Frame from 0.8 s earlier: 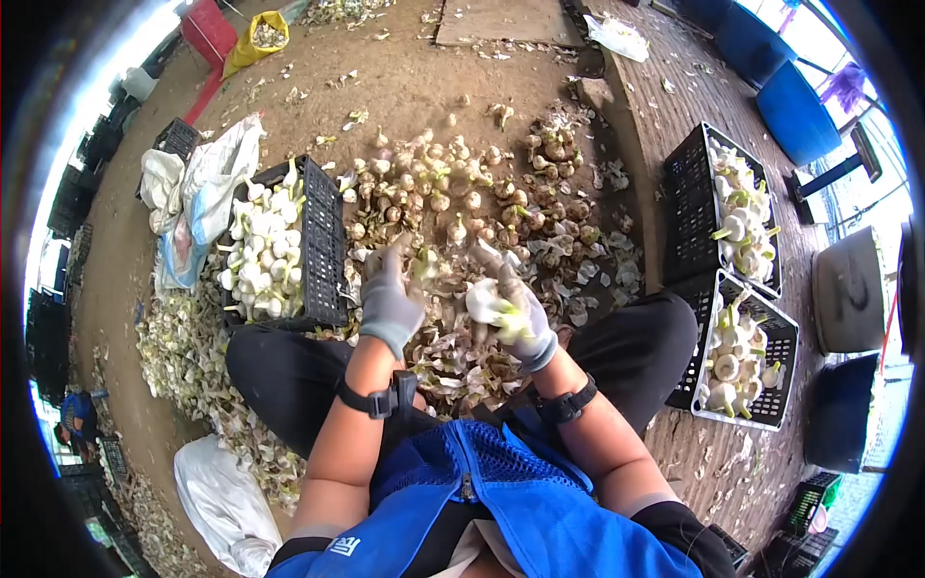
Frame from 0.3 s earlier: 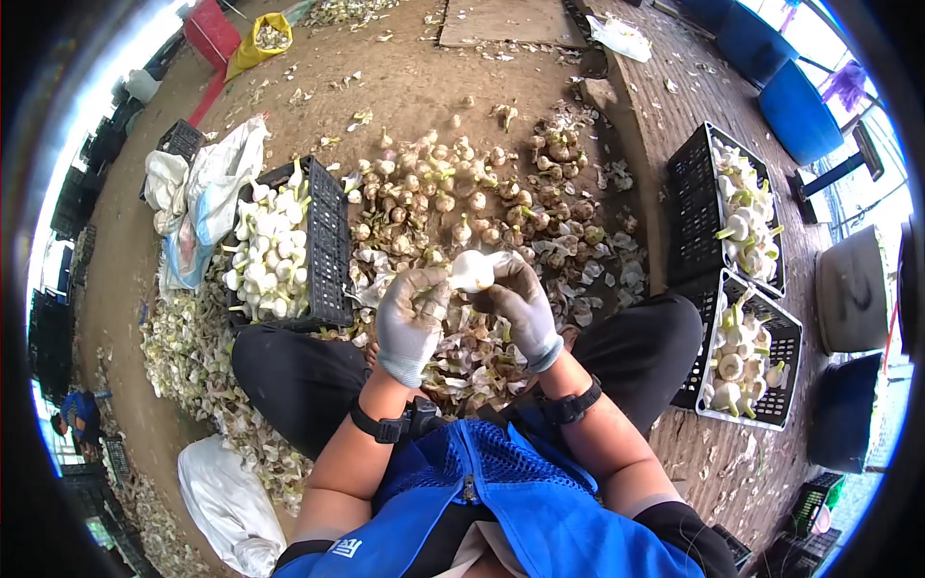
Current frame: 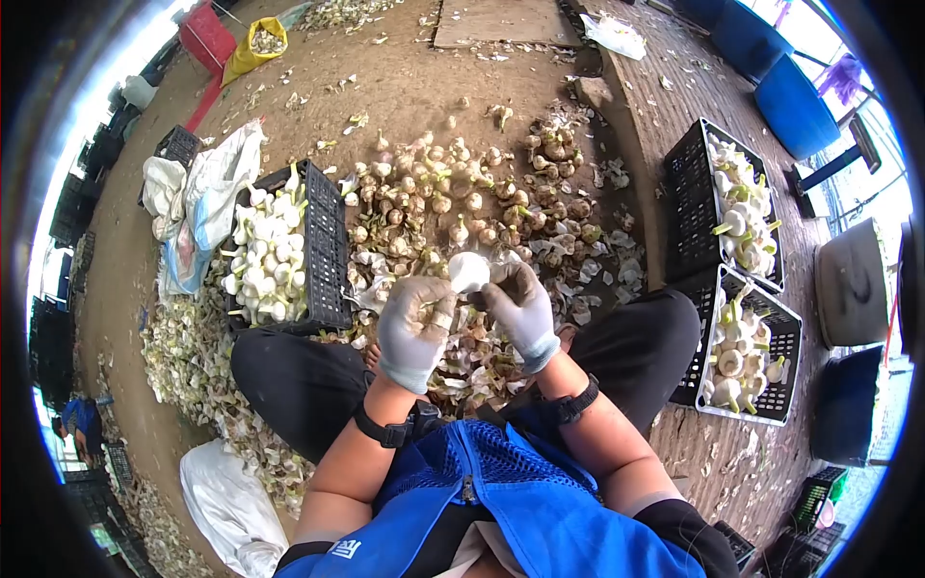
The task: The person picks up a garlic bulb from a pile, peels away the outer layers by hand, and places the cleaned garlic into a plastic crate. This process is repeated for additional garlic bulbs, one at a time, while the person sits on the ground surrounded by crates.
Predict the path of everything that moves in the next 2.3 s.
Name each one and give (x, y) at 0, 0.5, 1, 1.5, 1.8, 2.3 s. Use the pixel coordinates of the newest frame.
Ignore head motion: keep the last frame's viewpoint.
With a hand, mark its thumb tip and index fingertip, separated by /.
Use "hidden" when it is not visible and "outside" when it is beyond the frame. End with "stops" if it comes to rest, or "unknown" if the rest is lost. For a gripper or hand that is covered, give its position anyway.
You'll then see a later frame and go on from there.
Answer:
white garlic bulb: (468, 272) (444, 270) (466, 280) stops
left hand: (449, 299)/(444, 291) (405, 283)/(416, 275) (430, 297)/(439, 289) (431, 302)/(434, 297) stops
right hand: (487, 285)/(493, 281) (507, 282)/(519, 247) (488, 296)/(483, 261) (500, 281)/(504, 283) (498, 285)/(503, 284) (489, 295)/(497, 289)

